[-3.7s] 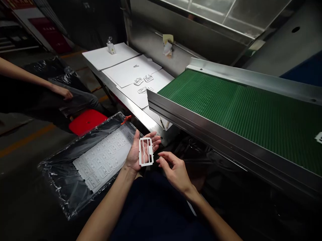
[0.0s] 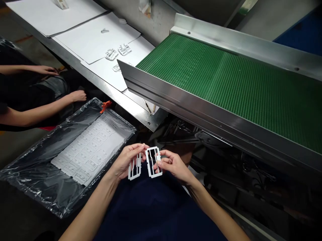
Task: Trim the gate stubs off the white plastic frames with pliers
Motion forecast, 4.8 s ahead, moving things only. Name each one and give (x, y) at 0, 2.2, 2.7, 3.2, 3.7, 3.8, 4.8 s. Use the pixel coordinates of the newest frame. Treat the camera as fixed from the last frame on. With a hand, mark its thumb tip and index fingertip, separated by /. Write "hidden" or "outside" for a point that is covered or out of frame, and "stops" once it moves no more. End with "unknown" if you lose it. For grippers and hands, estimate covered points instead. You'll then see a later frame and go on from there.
small stack of white plastic frames: (134, 167) (123, 161) (132, 158) (138, 165) (138, 165) (137, 164) (136, 172)
white plastic frame: (154, 162) (130, 178) (137, 172) (141, 178) (141, 181) (141, 181) (140, 170)
pliers with beige handles: hidden hidden (164, 155) (161, 168) (161, 169) (162, 168) (163, 160)
left hand: (146, 147)/(150, 148) (133, 157)/(135, 164) (142, 155)/(141, 161) (147, 160)/(144, 169) (148, 162)/(144, 170) (147, 161)/(144, 169) (144, 149)/(152, 157)

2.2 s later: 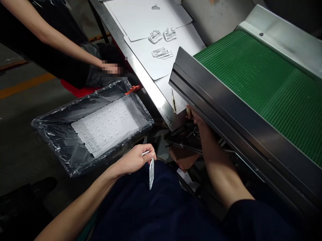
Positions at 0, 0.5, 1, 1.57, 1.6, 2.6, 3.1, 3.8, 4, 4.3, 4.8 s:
small stack of white plastic frames: (145, 153) (156, 154) (163, 164) (162, 164) (161, 163) (156, 169) (155, 169) (157, 163) (158, 159) stops
white plastic frame: (151, 173) (161, 173) (164, 180) (163, 182) (163, 181) (161, 169) (161, 169) (162, 159) (163, 155) (162, 153) (169, 153)
pliers with beige handles: hidden (188, 163) (183, 175) (181, 176) (182, 175) (183, 166) (183, 166) (188, 160) (187, 160) (186, 160) (180, 159)
left hand: (156, 153)/(155, 159) (167, 155)/(164, 160) (173, 163)/(167, 170) (172, 165)/(166, 171) (172, 163)/(166, 169) (169, 149)/(173, 159) (170, 150)/(175, 159) (166, 141)/(175, 146) (165, 138)/(175, 142) (164, 137)/(174, 141) (169, 138)/(171, 140)

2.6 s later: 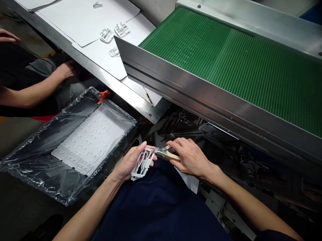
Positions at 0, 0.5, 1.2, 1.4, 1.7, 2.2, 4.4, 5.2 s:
small stack of white plastic frames: (139, 165) (138, 165) (140, 159) (140, 155) (139, 154) (139, 155) (158, 143) (136, 168)
white plastic frame: (144, 163) (144, 163) (144, 153) (144, 150) (142, 149) (148, 146) hidden hidden
white plastic frame: hidden hidden hidden hidden hidden hidden outside (160, 153)
pliers with beige handles: (167, 153) (167, 153) (169, 146) (168, 147) (167, 147) (160, 148) hidden (181, 128)
left hand: (147, 142)/(155, 150) (147, 143)/(157, 150) (143, 135)/(153, 138) (142, 133)/(152, 134) (140, 132)/(150, 133) (143, 131)/(147, 133) (171, 132)/(169, 133) (158, 150)/(156, 156)
right hand: (171, 157)/(167, 147) (171, 156)/(169, 150) (163, 151)/(165, 155) (160, 153)/(162, 155) (160, 154)/(161, 153) (149, 157)/(155, 151) outside (172, 135)/(172, 134)

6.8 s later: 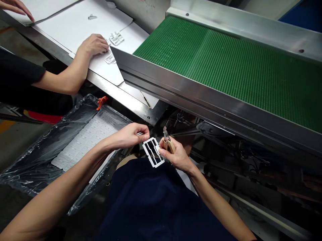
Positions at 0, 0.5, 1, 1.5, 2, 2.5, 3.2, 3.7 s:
small stack of white plastic frames: (139, 134) (136, 156) (139, 155) (143, 155) (133, 167) (139, 161) (138, 163) (143, 157)
white plastic frame: (153, 152) (146, 169) (147, 169) (149, 170) (148, 163) (144, 159) (144, 161) (153, 152)
pliers with beige handles: (167, 141) (160, 153) (163, 160) (161, 159) (178, 152) (167, 150) (167, 153) (169, 142)
left hand: (150, 138)/(148, 141) (148, 155)/(148, 161) (149, 155)/(146, 161) (153, 155)/(150, 161) (152, 154)/(157, 149) (148, 142)/(157, 152) (150, 145)/(160, 150) (154, 137)/(156, 137)
right hand: (160, 150)/(162, 148) (155, 164)/(154, 159) (173, 165)/(166, 157) (173, 158)/(174, 158) (185, 154)/(185, 152) (173, 153)/(169, 145) (171, 154)/(170, 154) (158, 150)/(163, 147)

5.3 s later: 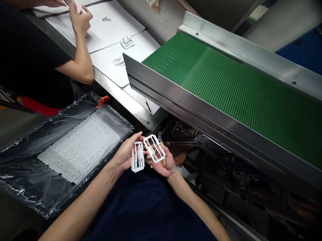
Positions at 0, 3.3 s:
small stack of white plastic frames: (137, 157) (97, 151)
pliers with beige handles: (162, 149) (131, 100)
left hand: (143, 134)/(146, 139) (96, 149)/(93, 151)
right hand: (160, 144)/(152, 147) (130, 103)/(136, 100)

